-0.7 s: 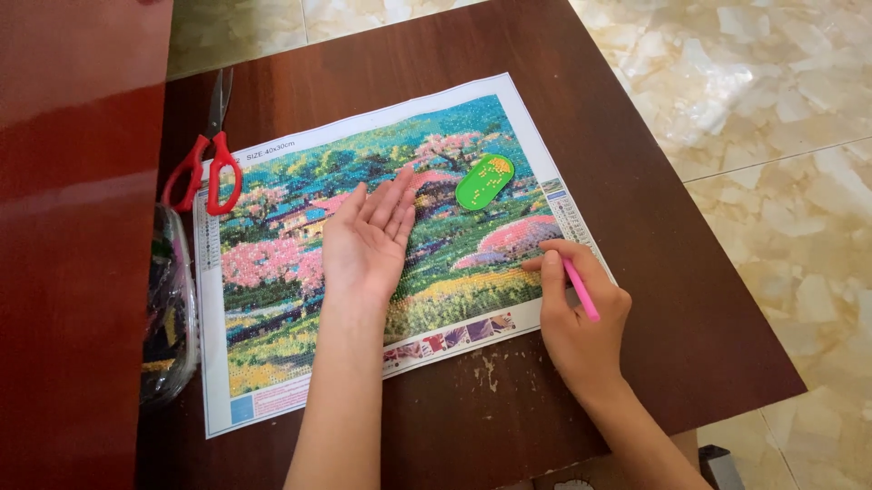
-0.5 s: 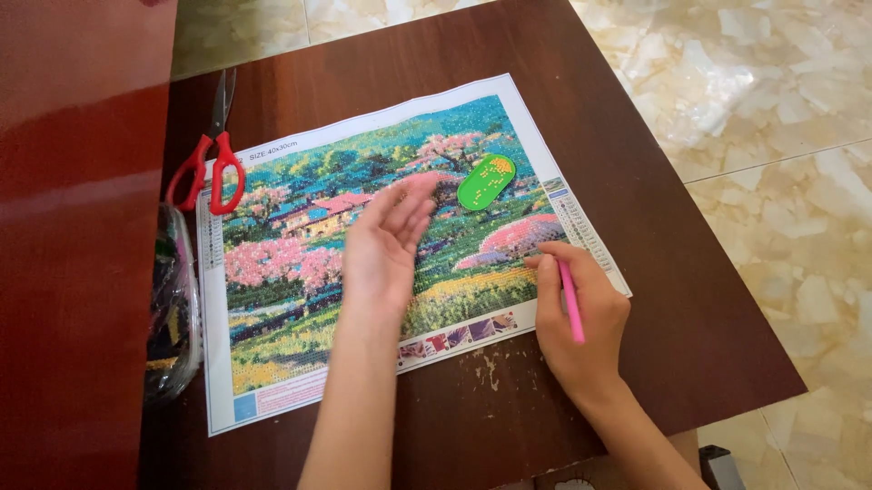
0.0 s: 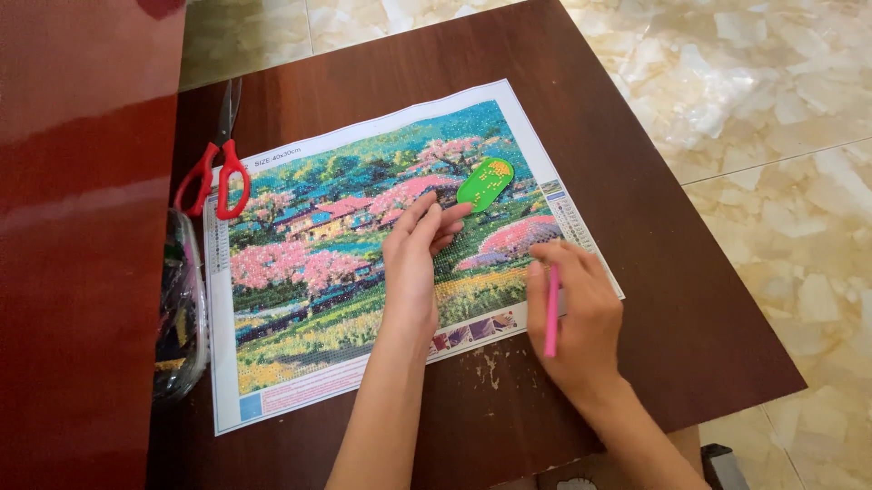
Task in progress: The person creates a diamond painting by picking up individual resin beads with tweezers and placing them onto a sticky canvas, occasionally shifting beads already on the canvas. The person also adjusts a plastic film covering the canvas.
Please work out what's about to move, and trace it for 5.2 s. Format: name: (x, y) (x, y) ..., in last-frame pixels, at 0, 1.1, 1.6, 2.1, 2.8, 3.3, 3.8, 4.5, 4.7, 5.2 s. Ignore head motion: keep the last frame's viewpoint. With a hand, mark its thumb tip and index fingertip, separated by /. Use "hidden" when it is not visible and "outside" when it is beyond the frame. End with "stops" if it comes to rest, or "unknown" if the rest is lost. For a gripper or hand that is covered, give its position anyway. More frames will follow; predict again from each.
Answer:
pink diamond painting pen: (552, 308) (636, 228) (621, 160) (577, 167) (577, 170) (574, 173) (585, 169) (592, 171) (591, 171) (582, 171)
left hand: (433, 206)/(434, 196) (558, 216)/(517, 166) (471, 220)/(455, 197) (437, 246)/(417, 222) (436, 251)/(417, 220) (437, 249)/(418, 218) (435, 250)/(416, 219) stops
right hand: (539, 262)/(531, 251) (626, 199)/(616, 188) (572, 159)/(566, 157) (543, 179)/(542, 195) (537, 178)/(535, 193) (535, 178)/(535, 192) (545, 176)/(541, 191) (546, 174)/(545, 179) (546, 173)/(544, 176) (541, 174)/(538, 186)

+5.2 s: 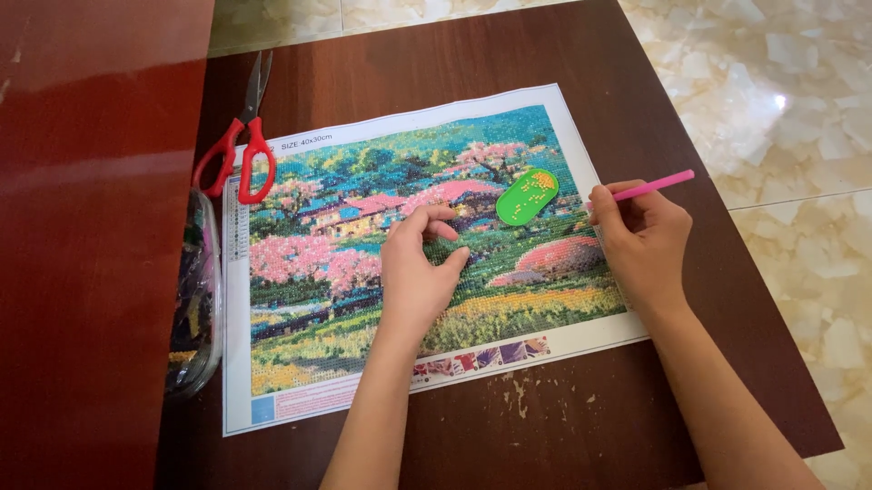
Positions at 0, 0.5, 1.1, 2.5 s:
pink diamond painting pen: (643, 189) (631, 192) (612, 158) (671, 232)
right hand: (597, 188)/(590, 200) (590, 189)/(586, 205) (578, 186)/(582, 193) (646, 200)/(630, 198)

